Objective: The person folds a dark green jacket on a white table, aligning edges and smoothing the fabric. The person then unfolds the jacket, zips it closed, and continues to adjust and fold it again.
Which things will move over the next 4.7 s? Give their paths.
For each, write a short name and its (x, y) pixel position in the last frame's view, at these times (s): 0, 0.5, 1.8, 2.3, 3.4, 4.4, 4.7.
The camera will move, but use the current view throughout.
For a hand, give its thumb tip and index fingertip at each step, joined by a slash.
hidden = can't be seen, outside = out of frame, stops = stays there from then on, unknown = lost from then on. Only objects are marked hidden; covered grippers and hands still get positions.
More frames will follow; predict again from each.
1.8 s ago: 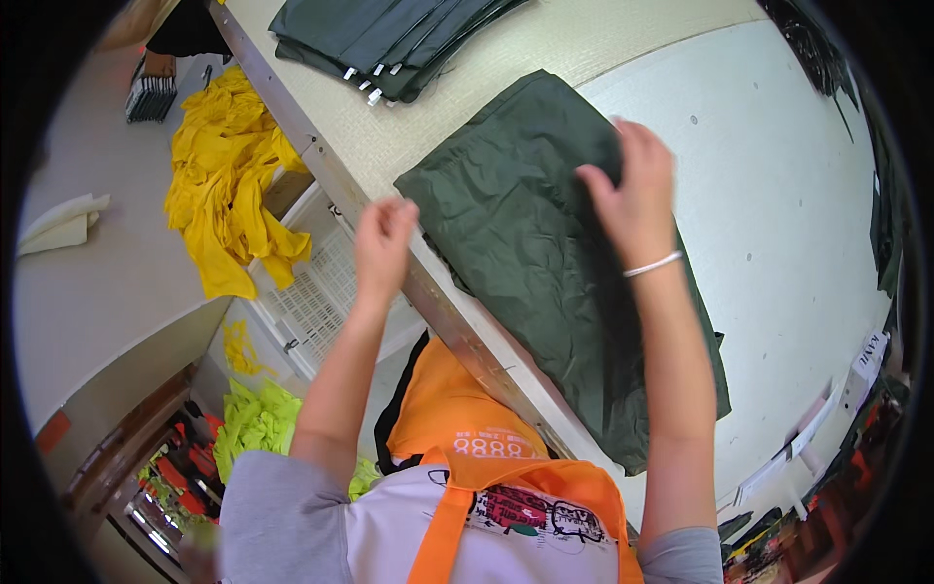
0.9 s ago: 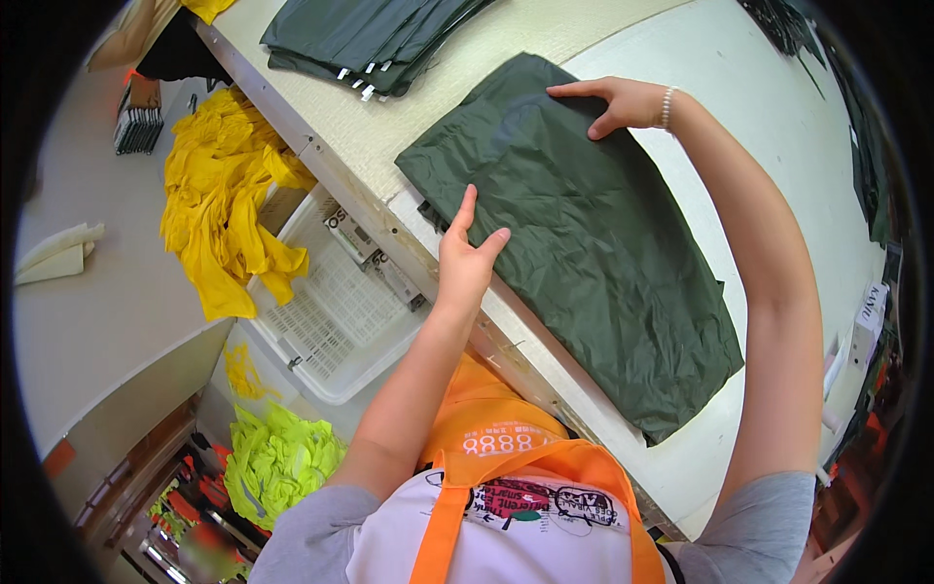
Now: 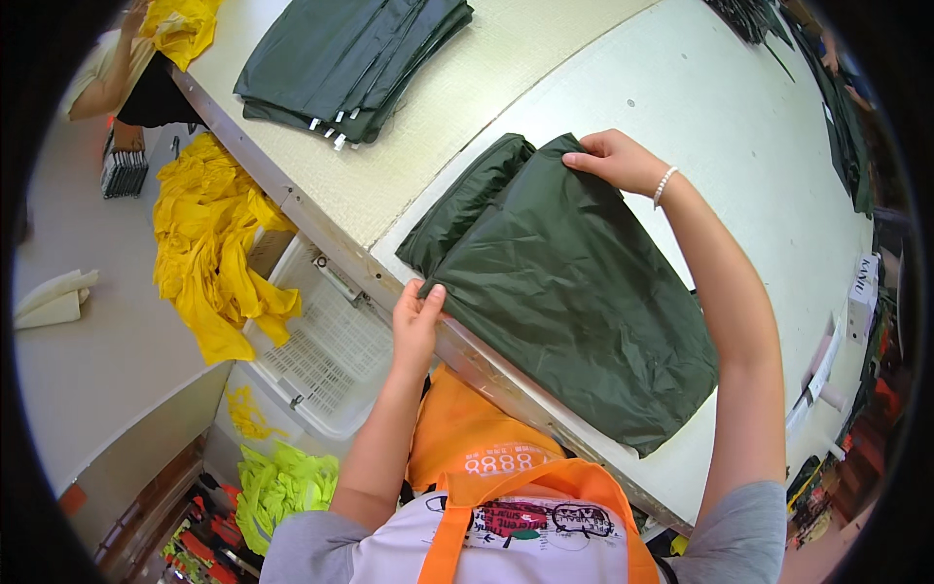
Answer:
dark green jacket: (569, 289) (554, 296) (588, 305) (592, 317) (602, 313) (595, 349) (604, 338)
left hand: (438, 285)/(442, 279) (441, 282)/(446, 277) (519, 243)/(527, 190) (522, 240)/(531, 189) (598, 326)/(620, 284) (597, 334)/(618, 332) (602, 347)/(613, 348)
right hand: (561, 163)/(573, 172) (468, 235)/(496, 216) (604, 168)/(618, 193) (648, 280)/(644, 298) (672, 387)/(702, 376) (648, 308)/(665, 274) (644, 380)/(648, 377)

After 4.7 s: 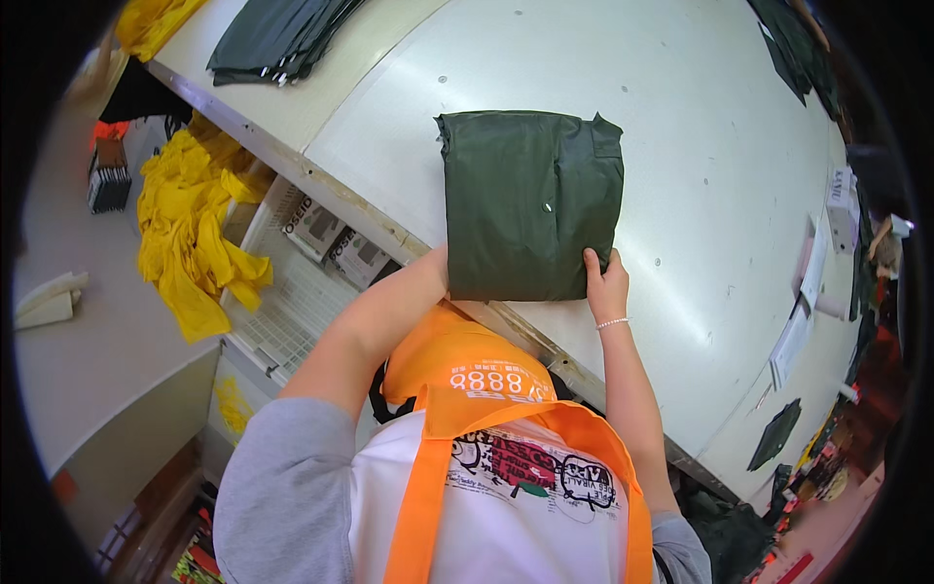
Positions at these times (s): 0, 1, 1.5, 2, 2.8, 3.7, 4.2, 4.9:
dark green jacket: (530, 204) (555, 190) (547, 239) (541, 237) (528, 256) (527, 143) (483, 155) (634, 305)
dark green zip pouch with printed front: (277, 29) (277, 29) (277, 29) (277, 29) (277, 29) (277, 29) (294, 21) (526, 195)
left hand: (524, 207)/(544, 218) (518, 97)/(507, 97) (457, 296)/(466, 288) (512, 209)/(508, 166) (489, 236)/(453, 216) (520, 246)/(522, 211) (331, 32)/(316, 19) (525, 258)/(540, 243)
right hand: (587, 247)/(596, 253) (632, 147)/(619, 148) (589, 335)/(591, 328) (606, 227)/(614, 244) (564, 272)/(614, 265) (474, 202)/(522, 155) (488, 206)/(486, 166) (618, 326)/(637, 316)

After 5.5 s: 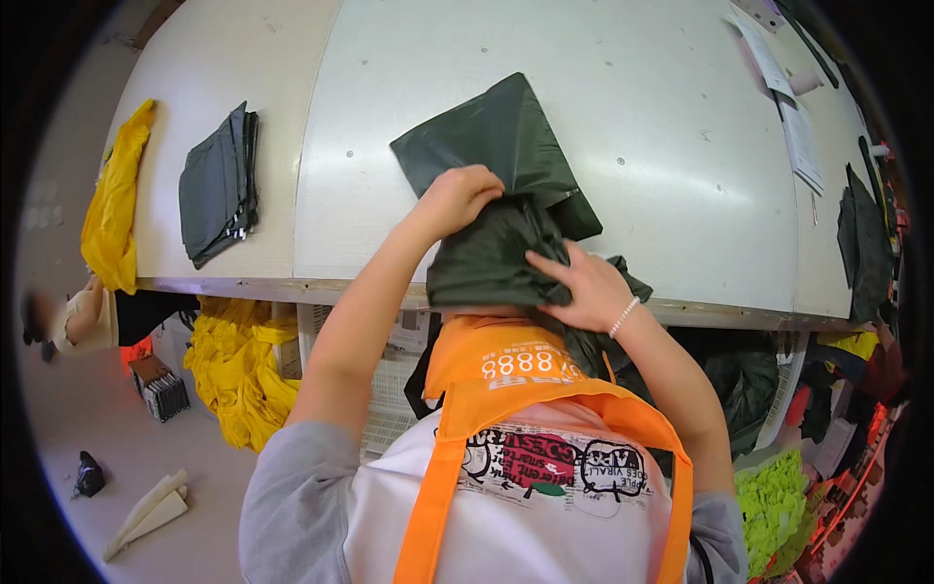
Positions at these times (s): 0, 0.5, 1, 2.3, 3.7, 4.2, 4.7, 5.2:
dark green jacket: (518, 263) (539, 216) (547, 248) (516, 209) (551, 179) (559, 165) (564, 152) (586, 154)
dark green zip pouch with printed front: (493, 153) (511, 125) (474, 162) (515, 133) (526, 141) (521, 137) (514, 132) (541, 130)
left hand: (488, 189)/(491, 185) (455, 199)/(452, 207) (540, 182)/(528, 166) (505, 227)/(504, 217) (527, 180)/(485, 139) (537, 174)/(600, 149) (554, 171)/(586, 122) (578, 168)/(600, 126)
right hand: (546, 304)/(533, 252) (548, 241)/(552, 199) (530, 239)/(536, 206) (543, 176)/(537, 160) (550, 226)/(538, 213) (546, 223)/(534, 210) (561, 216)/(550, 216) (581, 206)/(580, 202)

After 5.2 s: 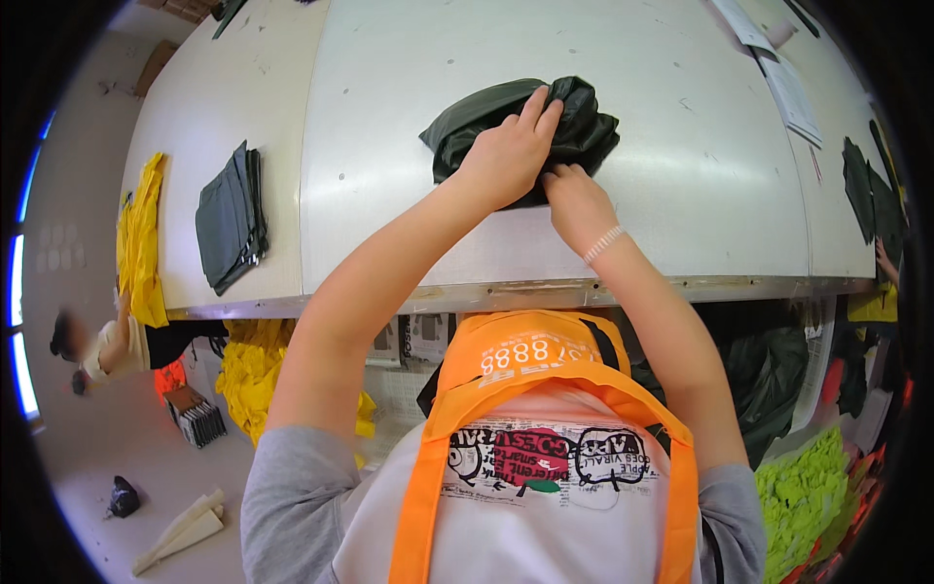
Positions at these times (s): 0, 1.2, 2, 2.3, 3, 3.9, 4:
dark green jacket: (547, 139) (576, 163) (615, 183) (634, 175) hidden hidden hidden
dark green zip pouch with printed front: (496, 124) (534, 151) (568, 174) (591, 201) (598, 207) (604, 199) (601, 200)
left hand: (540, 153)/(551, 108) (574, 184)/(590, 161) (586, 256)/(591, 248) (632, 254)/(638, 244) (645, 196)/(650, 165) (671, 243)/(669, 207) (667, 246)/(664, 208)
right hand: (553, 190)/(553, 187) (549, 250)/(552, 251) (605, 265)/(607, 265) (656, 257)/(657, 254) (673, 221)/(677, 196) (684, 226)/(683, 227) (680, 226)/(679, 227)

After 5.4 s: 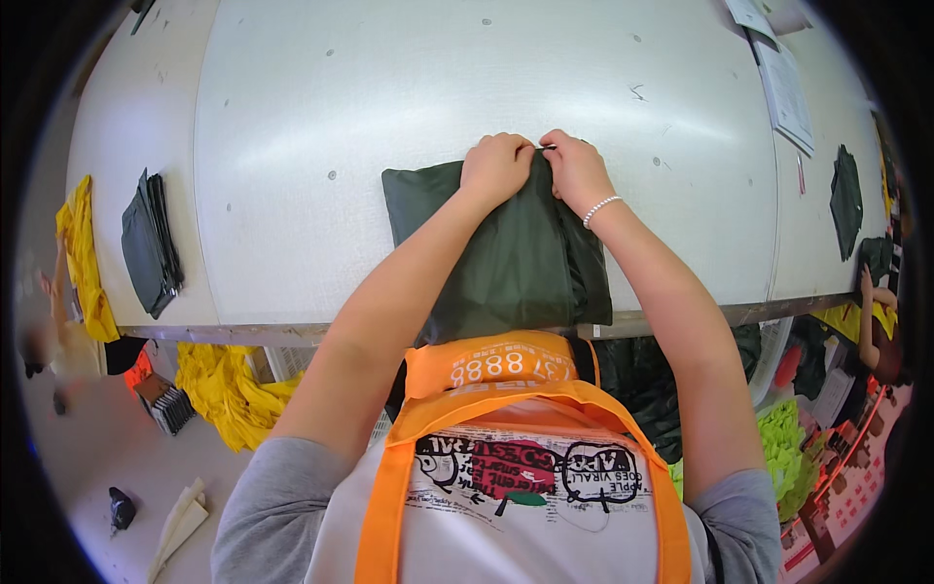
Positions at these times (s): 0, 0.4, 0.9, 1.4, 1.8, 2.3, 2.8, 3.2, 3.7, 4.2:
dark green zip pouch with printed front: (499, 245) (497, 239) (500, 239) (495, 233) (503, 234) (510, 311) (435, 322) (372, 376) hidden hidden
left hand: (529, 149)/(527, 148) (532, 141)/(521, 148) (565, 225)/(528, 138) (558, 213)/(520, 146) (560, 213)/(521, 146) (516, 349)/(492, 316) (438, 380)/(386, 384) (390, 430)/(373, 438) (411, 399)/(398, 391) (580, 326)/(589, 300)
right hand: (548, 151)/(547, 152) (574, 236)/(574, 233) (573, 282)/(576, 274) (566, 258)/(567, 253) (574, 311)/(575, 310) (615, 277)/(588, 277) (512, 290)/(511, 259) (378, 330)/(358, 282) (535, 359)/(540, 348) (663, 385)/(668, 384)

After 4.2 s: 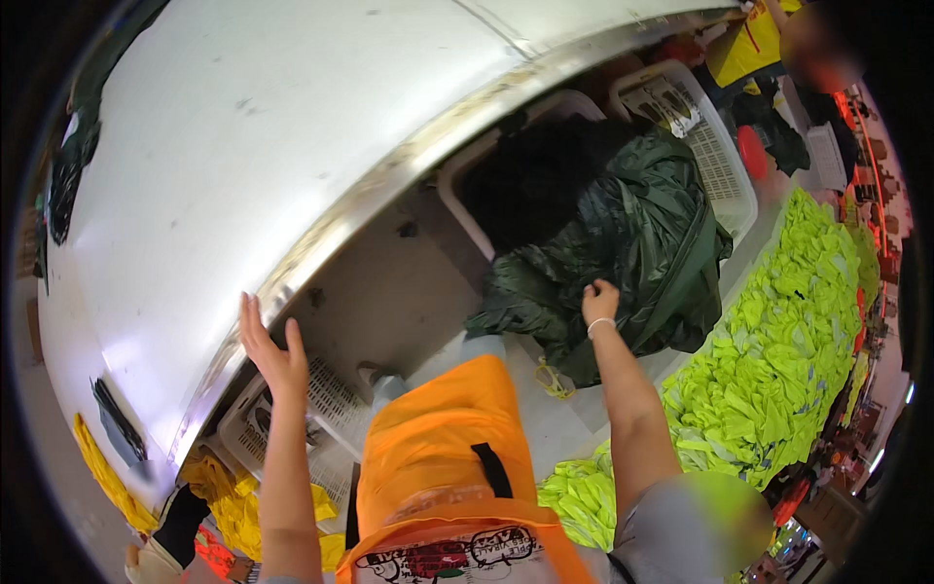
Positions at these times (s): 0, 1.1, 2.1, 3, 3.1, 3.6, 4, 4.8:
dark green jacket: (642, 241) (596, 183) (244, 290) outside (179, 551) outside outside (55, 387)
left hand: (289, 325)/(256, 301) (431, 299)/(379, 255) (195, 406)/(162, 356) (136, 546)/(103, 519) (188, 566)/(152, 536) unknown
right hand: (586, 288)/(594, 282) (645, 177)/(622, 171) (809, 118)/(772, 110) outside outside (303, 405)/(205, 394) unknown

